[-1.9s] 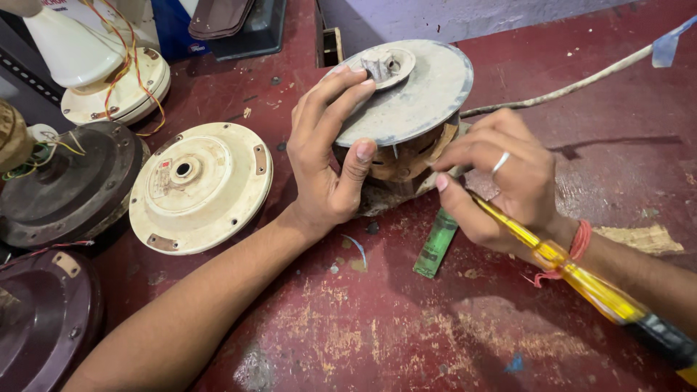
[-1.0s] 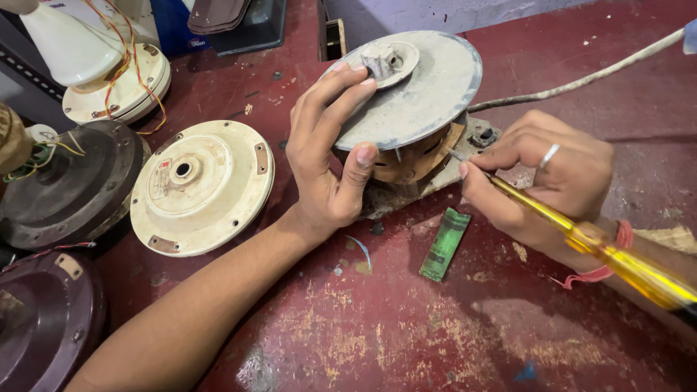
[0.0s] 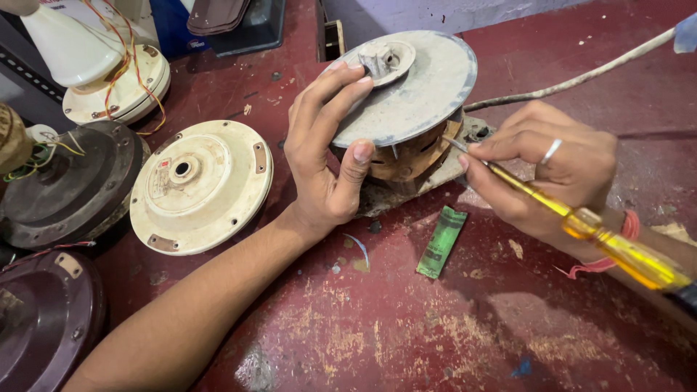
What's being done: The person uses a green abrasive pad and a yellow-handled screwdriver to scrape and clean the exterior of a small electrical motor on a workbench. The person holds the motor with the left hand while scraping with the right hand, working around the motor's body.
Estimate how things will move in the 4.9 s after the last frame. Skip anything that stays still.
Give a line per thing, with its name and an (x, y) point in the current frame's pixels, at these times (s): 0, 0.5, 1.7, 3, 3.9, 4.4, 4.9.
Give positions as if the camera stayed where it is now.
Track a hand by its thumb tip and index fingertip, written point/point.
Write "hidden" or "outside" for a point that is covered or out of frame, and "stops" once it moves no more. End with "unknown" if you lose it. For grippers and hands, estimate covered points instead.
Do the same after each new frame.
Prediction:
yellow-handled screwdriver: (582, 223) (584, 221) (603, 203) (604, 192) (592, 216) (596, 203) (641, 67)
right hand: (472, 146)/(477, 149) (471, 147)/(477, 149) (477, 144)/(482, 150) (480, 140)/(483, 143) (469, 152)/(478, 152) (474, 137)/(475, 124) (484, 109)/(479, 110)

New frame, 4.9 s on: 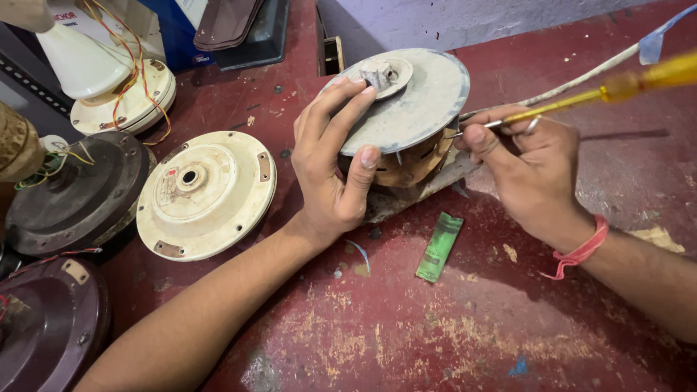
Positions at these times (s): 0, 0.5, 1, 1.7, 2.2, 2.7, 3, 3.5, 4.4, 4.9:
yellow-handled screwdriver: (612, 89) (604, 81) (589, 97) (597, 90) (596, 101) (603, 89) (597, 91) (586, 125) (596, 115) (607, 109)
left hand: (378, 148)/(368, 97) (395, 141)/(379, 93) (391, 144)/(377, 88) (390, 146)/(376, 91) stops
right hand: (473, 125)/(469, 125) (467, 117)/(462, 119) (455, 135)/(452, 131) (458, 131)/(454, 131) (462, 134)/(455, 133) (458, 130)/(452, 136) (455, 136)/(451, 137) (443, 147)/(444, 149) (450, 141)/(452, 138) (461, 130)/(461, 132)

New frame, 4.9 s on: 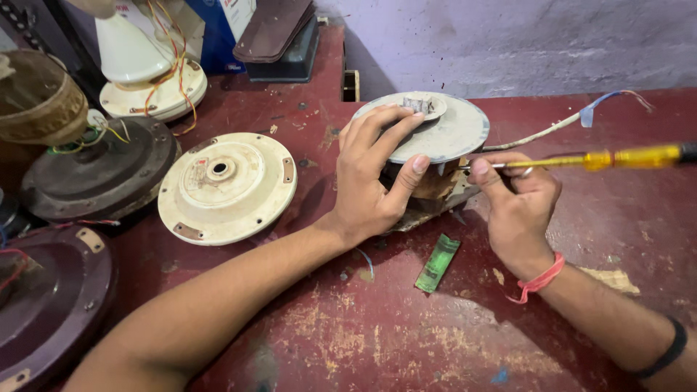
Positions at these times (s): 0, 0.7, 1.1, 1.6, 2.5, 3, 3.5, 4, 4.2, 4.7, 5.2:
yellow-handled screwdriver: (595, 161) (553, 243) (554, 242) (665, 208) (617, 176) (560, 223) (617, 218) (608, 245) (578, 222) (578, 216) (572, 215)
left hand: (425, 159)/(419, 117) (426, 154)/(421, 111) (417, 154)/(414, 115) (341, 133)/(352, 137) (349, 134)/(365, 137) (362, 130)/(384, 124) (343, 133)/(359, 150) (345, 135)/(356, 115) (357, 139)/(339, 97) (377, 146)/(379, 119) (376, 149)/(378, 124)
right hand: (476, 161)/(476, 163) (472, 171)/(480, 163) (458, 177)/(464, 177) (627, 122)/(623, 125) (566, 113)/(580, 120) (537, 116)/(519, 133) (579, 118)/(544, 140) (507, 159)/(510, 167) (468, 200)/(471, 191) (476, 198)/(476, 186) (461, 199)/(463, 185)

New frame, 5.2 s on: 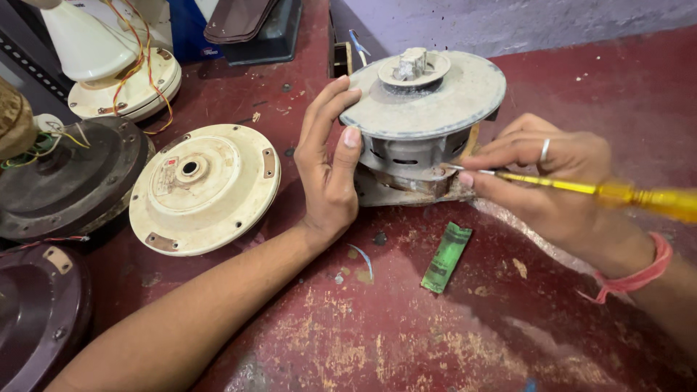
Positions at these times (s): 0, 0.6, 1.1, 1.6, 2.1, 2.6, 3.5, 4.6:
yellow-handled screwdriver: (612, 193) (631, 134) (620, 96) (618, 108) (625, 95) (623, 73) (620, 87) (622, 72)
right hand: (465, 182)/(465, 166) (478, 154)/(478, 151) (471, 141)/(473, 141) (473, 146)/(474, 147) (487, 147)/(481, 151) (493, 136)/(488, 144) (493, 138)/(490, 145) (504, 125)/(498, 128)

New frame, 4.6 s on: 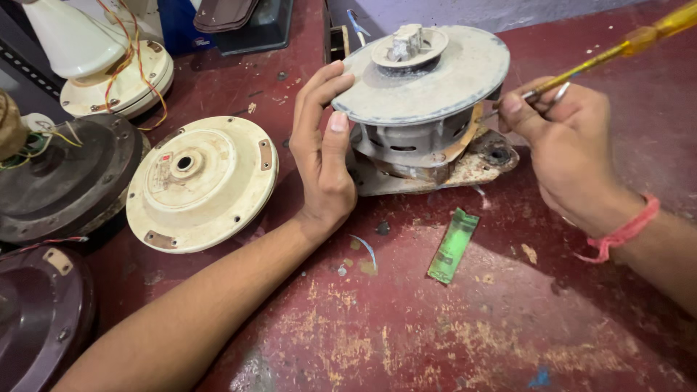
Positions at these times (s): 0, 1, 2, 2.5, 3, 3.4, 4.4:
yellow-handled screwdriver: (632, 44) (619, 55) (618, 59) (615, 69) (623, 70) (617, 76) (620, 62)
left hand: (337, 119)/(348, 87) (336, 117)/(348, 86) (335, 116)/(347, 86) (335, 119)/(339, 76) (334, 116)/(348, 86) stops
right hand: (507, 106)/(500, 109) (490, 126)/(491, 143) (488, 136)/(483, 144) (478, 138)/(475, 146) (491, 128)/(486, 136) (482, 131)/(478, 135) (482, 132)/(477, 138)

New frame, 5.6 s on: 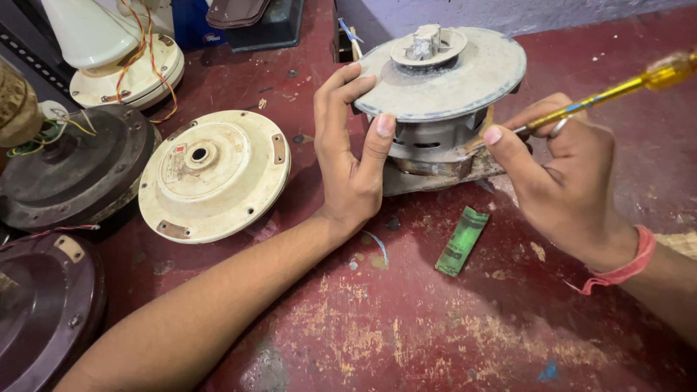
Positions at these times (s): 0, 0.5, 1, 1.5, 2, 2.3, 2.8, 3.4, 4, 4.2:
yellow-handled screwdriver: (645, 79) (639, 88) (639, 95) (642, 97) (610, 185) (609, 185) (618, 165) (608, 219) (591, 241) (588, 236)
right hand: (492, 132)/(500, 142) (491, 135)/(504, 145) (497, 138)/(507, 148) (494, 143)/(503, 152) (500, 163)/(507, 164) (498, 161)/(504, 160) (491, 156)/(493, 156) (479, 162)/(486, 161) (476, 164)/(480, 164) (468, 164)/(479, 165)

